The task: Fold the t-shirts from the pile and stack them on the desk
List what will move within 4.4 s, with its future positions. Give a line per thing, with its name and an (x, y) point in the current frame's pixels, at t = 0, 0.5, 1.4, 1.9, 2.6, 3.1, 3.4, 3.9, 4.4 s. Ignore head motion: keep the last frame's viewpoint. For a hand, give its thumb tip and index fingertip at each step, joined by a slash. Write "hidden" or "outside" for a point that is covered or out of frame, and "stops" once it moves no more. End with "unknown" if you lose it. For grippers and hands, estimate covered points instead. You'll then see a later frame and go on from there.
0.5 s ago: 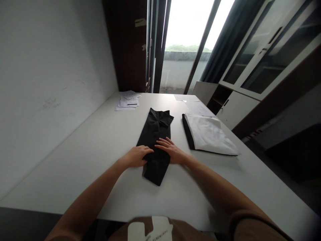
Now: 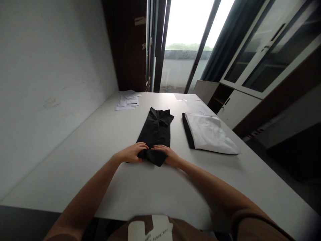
black t-shirt: (156, 135) (157, 132) (153, 142) (150, 148) stops
left hand: (141, 160)/(149, 153) (143, 150)/(144, 147) unknown
right hand: (159, 157)/(152, 150) (166, 136)/(160, 139) unknown

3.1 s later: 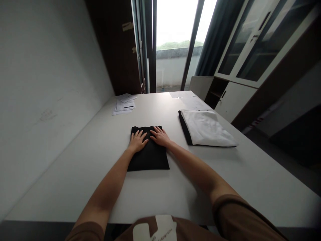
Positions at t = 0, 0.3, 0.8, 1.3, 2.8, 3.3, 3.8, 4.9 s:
black t-shirt: (148, 150) (148, 149) (147, 148) (148, 148) (151, 145) (192, 119) (198, 126) (207, 127)
left hand: (147, 139)/(146, 133) (139, 136)/(135, 132) (138, 137)/(135, 131) (138, 135)/(136, 129) (141, 134)/(141, 126) (172, 109)/(170, 102) (171, 136)/(174, 136) (149, 138)/(152, 138)
right hand: (150, 137)/(150, 131) (151, 137)/(151, 131) (158, 132)/(162, 132) (156, 134)/(156, 129) (158, 130)/(156, 124) (199, 101)/(198, 97) (208, 119)/(211, 116) (189, 125)/(189, 120)

